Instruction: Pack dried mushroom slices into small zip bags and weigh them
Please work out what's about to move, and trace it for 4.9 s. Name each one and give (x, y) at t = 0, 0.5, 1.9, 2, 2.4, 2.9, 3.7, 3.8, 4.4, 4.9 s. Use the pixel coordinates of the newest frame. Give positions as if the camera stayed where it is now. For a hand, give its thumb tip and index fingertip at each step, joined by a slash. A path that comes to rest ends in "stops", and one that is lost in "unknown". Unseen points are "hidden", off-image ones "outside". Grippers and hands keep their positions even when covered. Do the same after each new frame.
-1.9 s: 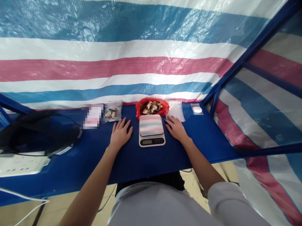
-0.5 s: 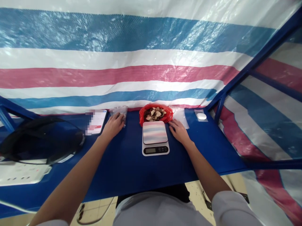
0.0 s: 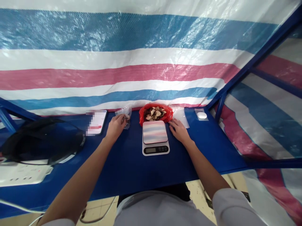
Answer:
small clear zip bag: (124, 117) hidden (150, 132) (150, 132) (149, 132) (149, 131) (147, 131) (147, 131) (147, 128) (147, 127)
right hand: (170, 126)/(167, 122) (170, 124)/(166, 120) (153, 123)/(153, 121) (153, 124)/(152, 121) (152, 125)/(150, 122) (152, 125)/(151, 122) (151, 123)/(150, 123) (151, 123)/(150, 123) (152, 121)/(152, 121) (152, 120)/(154, 121)

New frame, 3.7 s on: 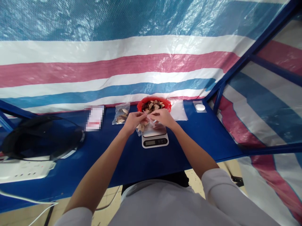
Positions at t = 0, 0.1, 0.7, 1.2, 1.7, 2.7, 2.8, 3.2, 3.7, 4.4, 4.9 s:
small clear zip bag: (146, 124) (146, 124) (145, 121) (145, 121) (147, 117) (145, 117) (144, 115) (143, 104) (145, 97) (141, 96) (143, 98)
left hand: (149, 114)/(148, 117) (149, 115)/(148, 118) (147, 113)/(144, 118) (142, 116)/(140, 116) (152, 126)/(146, 106) (148, 118)/(145, 108) (147, 119)/(143, 111) (142, 110)/(140, 108) (139, 100)/(134, 100) (136, 95)/(130, 97) (139, 97)/(137, 97)
right hand: (149, 116)/(148, 117) (149, 116)/(149, 117) (150, 114)/(150, 115) (150, 114)/(152, 114) (148, 112)/(149, 114) (147, 109)/(146, 112) (148, 107)/(147, 109) (154, 101)/(153, 102) (159, 94)/(157, 93) (153, 97)/(151, 97) (151, 101)/(149, 102)

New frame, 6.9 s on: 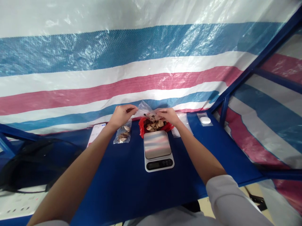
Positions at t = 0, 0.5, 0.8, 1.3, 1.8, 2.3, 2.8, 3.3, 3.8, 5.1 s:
right hand: (157, 113)/(154, 113) (154, 118)/(152, 119) (154, 117)/(152, 118) (156, 116)/(154, 116) (156, 116)/(153, 117) (154, 115)/(152, 115) (153, 114)/(150, 115) (154, 116)/(153, 116) (153, 116)/(152, 116) (155, 117)/(154, 116)

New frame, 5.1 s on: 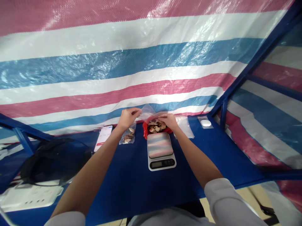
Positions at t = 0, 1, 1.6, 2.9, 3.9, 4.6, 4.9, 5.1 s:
small clear zip bag: (149, 114) (146, 118) (154, 141) (160, 141) (186, 128) (184, 125) stops
left hand: (141, 111)/(141, 114) (138, 120)/(136, 118) (157, 136)/(156, 138) (158, 132)/(157, 133) (179, 131)/(180, 127) (189, 139)/(187, 133) stops
right hand: (158, 119)/(157, 118) (160, 117)/(159, 115) (162, 129)/(160, 126) (169, 133)/(168, 129) (189, 116)/(188, 117) (188, 116)/(185, 112) (180, 122)/(176, 120) (178, 125)/(174, 121)

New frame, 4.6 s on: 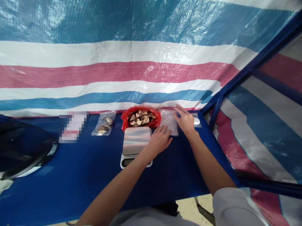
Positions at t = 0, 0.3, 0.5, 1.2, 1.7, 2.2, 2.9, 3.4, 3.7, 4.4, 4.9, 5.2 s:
small clear zip bag of mushroom slices: (104, 124) (104, 124) (104, 124) (104, 124) (104, 124) (104, 124) (104, 124) (106, 121) (108, 122) (124, 138) (131, 142) (128, 140)
left hand: (171, 138)/(171, 131) (171, 138)/(170, 131) (170, 138)/(169, 131) (160, 137)/(161, 133) (116, 141)/(119, 135) (121, 143)/(121, 134) (110, 131)/(113, 125) (112, 127)/(112, 119) (111, 127)/(111, 120) (117, 144)/(120, 135) (121, 142)/(124, 134) (125, 134)/(127, 130)
right hand: (175, 112)/(173, 108) (165, 118)/(162, 115) (163, 120)/(160, 116) (168, 126)/(164, 121) (159, 142)/(157, 136) (157, 143)/(155, 135) (161, 136)/(158, 130) (159, 136)/(157, 130) (159, 136)/(157, 129) (145, 135)/(142, 125) (140, 132)/(141, 128) (136, 128)/(136, 124)

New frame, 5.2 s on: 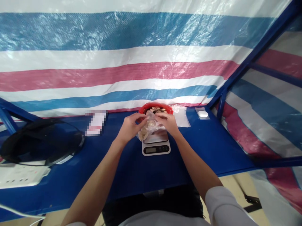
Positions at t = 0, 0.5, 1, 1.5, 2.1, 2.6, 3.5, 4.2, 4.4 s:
small clear zip bag of mushroom slices: (149, 126) (148, 127) (146, 127) (146, 128) (146, 124) (145, 126) (149, 121) stops
left hand: (147, 120)/(148, 118) (152, 113)/(147, 122) (151, 115)/(149, 120) (151, 116)/(148, 119) (148, 114)/(144, 121) (147, 117)/(144, 121) (158, 123)/(153, 107) stops
right hand: (154, 117)/(153, 115) (153, 119)/(152, 117) (150, 119)/(150, 121) (151, 118)/(150, 120) (152, 117)/(153, 120) (150, 118)/(151, 121) (154, 116)/(153, 118) (151, 117)/(152, 120) (152, 119)/(154, 123)

